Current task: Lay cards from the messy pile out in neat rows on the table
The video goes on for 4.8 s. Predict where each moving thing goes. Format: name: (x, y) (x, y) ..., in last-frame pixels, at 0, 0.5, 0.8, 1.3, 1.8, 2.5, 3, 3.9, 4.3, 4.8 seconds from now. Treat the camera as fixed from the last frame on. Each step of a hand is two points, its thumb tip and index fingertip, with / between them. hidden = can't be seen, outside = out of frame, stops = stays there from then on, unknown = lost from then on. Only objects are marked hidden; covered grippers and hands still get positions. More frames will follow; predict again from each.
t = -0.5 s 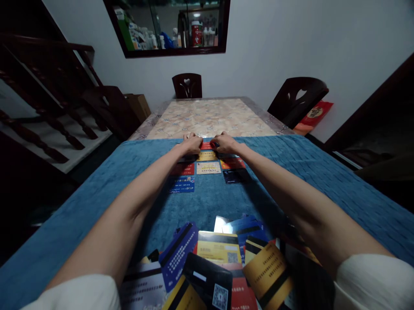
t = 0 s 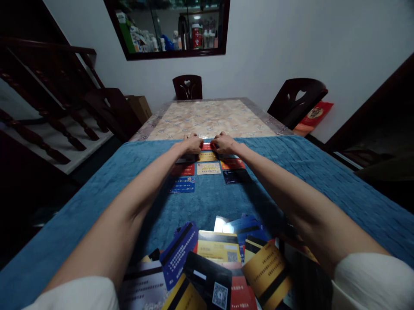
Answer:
yellow VIP card: (219, 246) (219, 246) (219, 246) (219, 246) (219, 246) (215, 244) (215, 240) (226, 231) (234, 242) (231, 245)
left hand: (196, 151)/(201, 150) (192, 144)/(197, 144) (189, 150)/(192, 153) (192, 188)/(196, 189) (204, 225)/(207, 227) (207, 244)/(206, 240) (206, 230)/(205, 233) (220, 244)/(221, 241) (229, 258)/(232, 248) (214, 230)/(226, 212)
right hand: (214, 149)/(212, 147) (217, 148)/(214, 144) (221, 156)/(218, 154) (224, 180)/(220, 178) (222, 226)/(218, 219) (224, 247)/(219, 233) (224, 238)/(220, 227) (237, 217)/(228, 216) (237, 217)/(229, 220) (236, 228)/(220, 230)

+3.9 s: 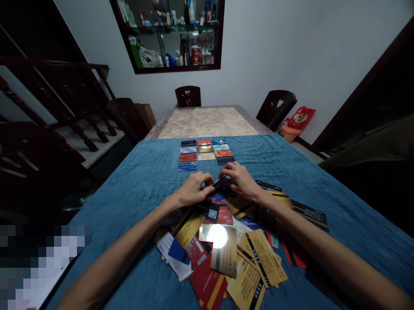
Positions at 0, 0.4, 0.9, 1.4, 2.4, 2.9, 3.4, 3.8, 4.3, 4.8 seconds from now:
left hand: (213, 188)/(214, 188) (217, 192)/(219, 190) (209, 183)/(217, 174) (208, 183)/(211, 183) (203, 187)/(207, 186) (202, 184)/(208, 183) (201, 180)/(206, 179) (201, 179)/(206, 178) (201, 181)/(207, 173) (203, 185)/(208, 176)
right hand: (224, 179)/(218, 179) (223, 177)/(219, 180) (222, 180)/(213, 183) (225, 178)/(216, 178) (228, 186)/(220, 184) (226, 183)/(216, 177) (221, 185)/(215, 173) stops

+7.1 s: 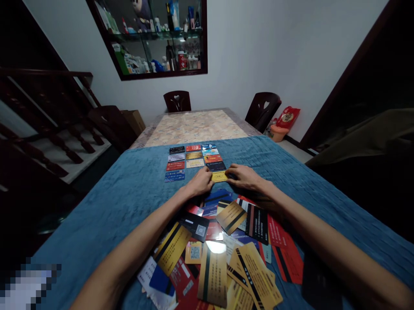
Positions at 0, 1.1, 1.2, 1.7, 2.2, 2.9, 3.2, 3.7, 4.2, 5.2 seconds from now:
gold card with black stripe: (231, 217) (231, 217) (231, 217) (231, 217) (231, 217) (231, 215) (231, 214) (231, 211) (229, 203) (225, 198)
left hand: (214, 182)/(213, 182) (211, 182)/(212, 179) (210, 183)/(213, 179) (213, 192)/(215, 187) (222, 211)/(221, 206) (236, 231)/(224, 221) (234, 232)/(224, 218) (227, 225)/(221, 223) (220, 207)/(224, 210) (211, 203)/(222, 198)
right hand: (227, 180)/(225, 176) (227, 179)/(226, 176) (227, 179)/(226, 176) (235, 183)/(230, 178) (238, 204)/(232, 200) (239, 220)/(231, 211) (239, 223)/(230, 211) (242, 217)/(231, 211) (240, 204)/(234, 204) (241, 200)/(231, 192)

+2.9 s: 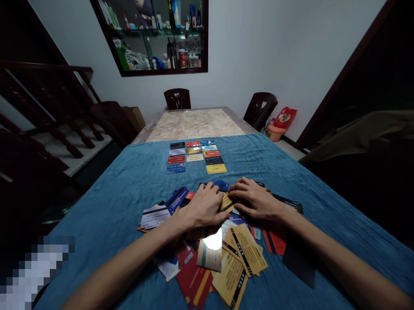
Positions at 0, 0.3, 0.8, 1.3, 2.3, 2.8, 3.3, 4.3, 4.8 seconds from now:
gold card with black stripe: (227, 203) (227, 203) (228, 200) (226, 193) (222, 189) (222, 186) (223, 185) (220, 179) (213, 173)
left hand: (231, 214)/(220, 207) (229, 215)/(221, 205) (223, 209)/(218, 208) (217, 194)/(220, 197) (209, 191)/(219, 187) (208, 188)/(217, 185) (209, 187)/(216, 183) (209, 185)/(213, 172) (200, 181)/(205, 169)
right hand: (234, 205)/(226, 198) (233, 208)/(226, 198) (236, 203)/(227, 198) (235, 192)/(229, 192) (236, 189)/(227, 182) (235, 190)/(227, 178) (236, 188)/(228, 176) (230, 184)/(224, 170) (219, 179)/(216, 167)

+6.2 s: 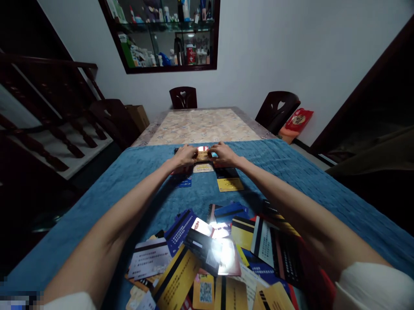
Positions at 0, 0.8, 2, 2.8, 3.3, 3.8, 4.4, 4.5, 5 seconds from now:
black card with QR code: (202, 249) (202, 249) (202, 249) (202, 249) (202, 249) (203, 247) (208, 240) (208, 239) (210, 236)
left hand: (195, 161)/(197, 158) (193, 162)/(196, 160) (193, 163)/(197, 162) (193, 181)/(201, 175) (191, 210)/(198, 204) (191, 224)/(197, 223) (198, 238)/(204, 232) (199, 240)/(206, 233) (206, 255)/(206, 239)
right hand: (210, 159)/(209, 157) (209, 160)/(208, 159) (209, 159)/(208, 158) (213, 178)/(210, 178) (197, 250)/(189, 238) (197, 280)/(192, 246) (205, 272)/(202, 240) (207, 267)/(203, 240) (213, 257)/(207, 237)

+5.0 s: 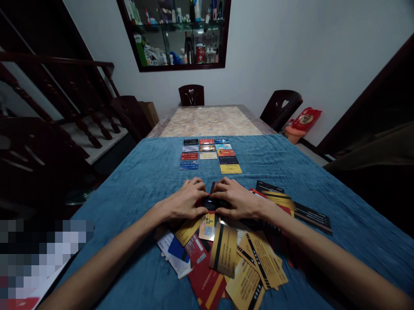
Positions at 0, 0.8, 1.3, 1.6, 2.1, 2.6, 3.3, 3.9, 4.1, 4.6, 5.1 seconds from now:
black card with QR code: (212, 202) (215, 201) (215, 191) (215, 190) (215, 189) (214, 186) (212, 188) (209, 184) (210, 184) (209, 183) (213, 184)
left hand: (209, 212)/(209, 203) (206, 199)/(205, 206) (201, 189)/(205, 193) (201, 188)/(205, 192) (200, 188)/(205, 189) (199, 189)/(206, 186) (207, 189)/(212, 186) (205, 183)/(209, 183) (205, 183)/(208, 183) (201, 186)/(206, 170) (203, 189)/(207, 174)
right hand: (214, 213)/(210, 202) (224, 201)/(222, 202) (232, 193)/(221, 193) (231, 192)/(221, 191) (230, 191)/(221, 189) (228, 187)/(219, 181) (220, 185)/(211, 186) (218, 189)/(216, 186) (219, 188)/(217, 189) (222, 183)/(217, 182) (222, 180)/(218, 179)

